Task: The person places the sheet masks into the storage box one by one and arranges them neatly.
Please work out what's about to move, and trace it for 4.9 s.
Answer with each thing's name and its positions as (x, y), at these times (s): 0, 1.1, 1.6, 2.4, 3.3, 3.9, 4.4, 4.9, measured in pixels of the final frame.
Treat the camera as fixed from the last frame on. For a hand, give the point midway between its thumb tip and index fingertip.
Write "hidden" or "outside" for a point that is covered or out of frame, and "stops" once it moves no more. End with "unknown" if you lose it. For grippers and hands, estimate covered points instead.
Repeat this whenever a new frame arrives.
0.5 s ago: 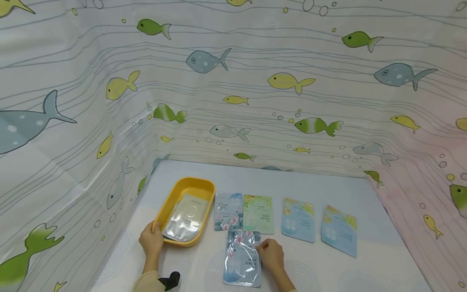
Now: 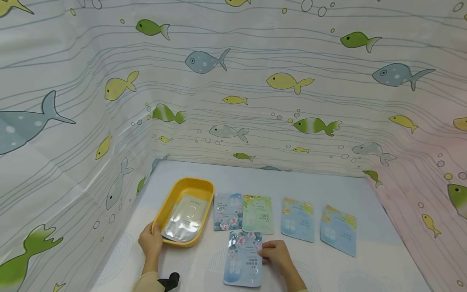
blue sheet mask packet with pink flowers: (243, 258) (254, 233) (255, 229) (250, 217) (231, 211) (220, 210) (210, 208) (201, 209)
right hand: (257, 251) (267, 227) (268, 222) (264, 210) (244, 202) (233, 201) (221, 199) (213, 201)

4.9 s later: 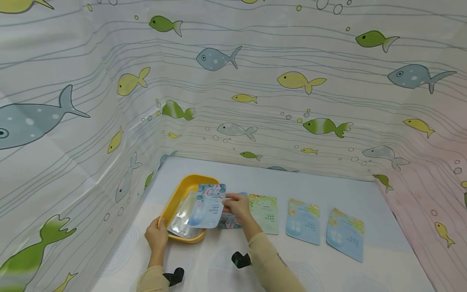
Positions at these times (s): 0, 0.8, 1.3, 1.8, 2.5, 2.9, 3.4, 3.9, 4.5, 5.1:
blue sheet mask packet with pink flowers: (208, 206) (203, 207) (201, 211) (200, 211) (199, 212) (197, 213) (192, 215) stops
right hand: (219, 199) (211, 203) (209, 204) (209, 206) (209, 207) (208, 209) (209, 209) (213, 216) (225, 229) (232, 240)

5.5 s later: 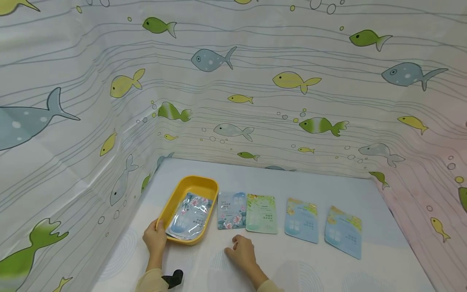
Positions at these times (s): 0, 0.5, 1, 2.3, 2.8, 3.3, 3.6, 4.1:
right hand: (224, 248) (217, 252) (221, 248) (289, 221) (315, 222) (341, 229) (350, 233) (358, 237)

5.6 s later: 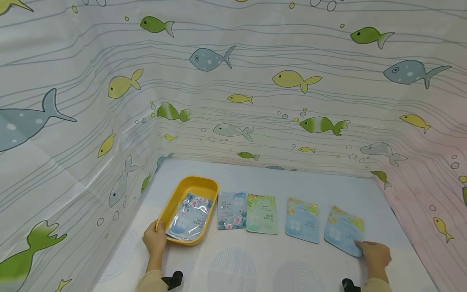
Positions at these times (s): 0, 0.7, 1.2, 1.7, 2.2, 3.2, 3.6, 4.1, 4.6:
light blue sheet mask packet with yellow top: (344, 230) (345, 231) (347, 228) (340, 225) (327, 221) (302, 212) (293, 210) (283, 208) (271, 208)
right hand: (358, 247) (355, 248) (360, 245) (351, 240) (341, 235) (316, 225) (305, 221) (296, 218) (285, 215)

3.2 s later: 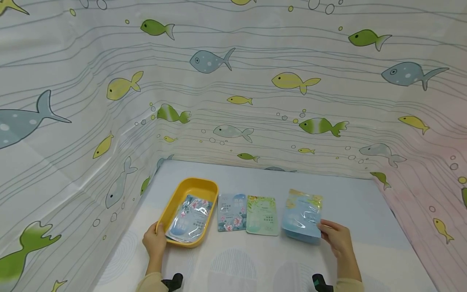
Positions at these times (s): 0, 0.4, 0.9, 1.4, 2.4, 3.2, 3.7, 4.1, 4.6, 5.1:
light blue sheet mask packet with yellow top: (302, 213) (293, 211) (283, 209) (271, 209) (242, 211) (218, 212) (210, 212) (207, 214) (202, 214) (199, 214)
right hand: (316, 226) (305, 223) (296, 220) (285, 216) (253, 215) (229, 215) (221, 215) (217, 216) (212, 217) (207, 216)

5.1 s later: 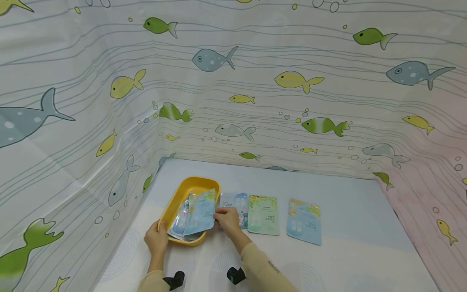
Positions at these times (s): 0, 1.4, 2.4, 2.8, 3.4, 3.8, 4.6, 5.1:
light blue sheet mask packet with yellow top: (201, 213) (193, 215) (190, 218) stops
right hand: (209, 215) (202, 216) (199, 220) (198, 220) (198, 220) (200, 219) (197, 221) (206, 221)

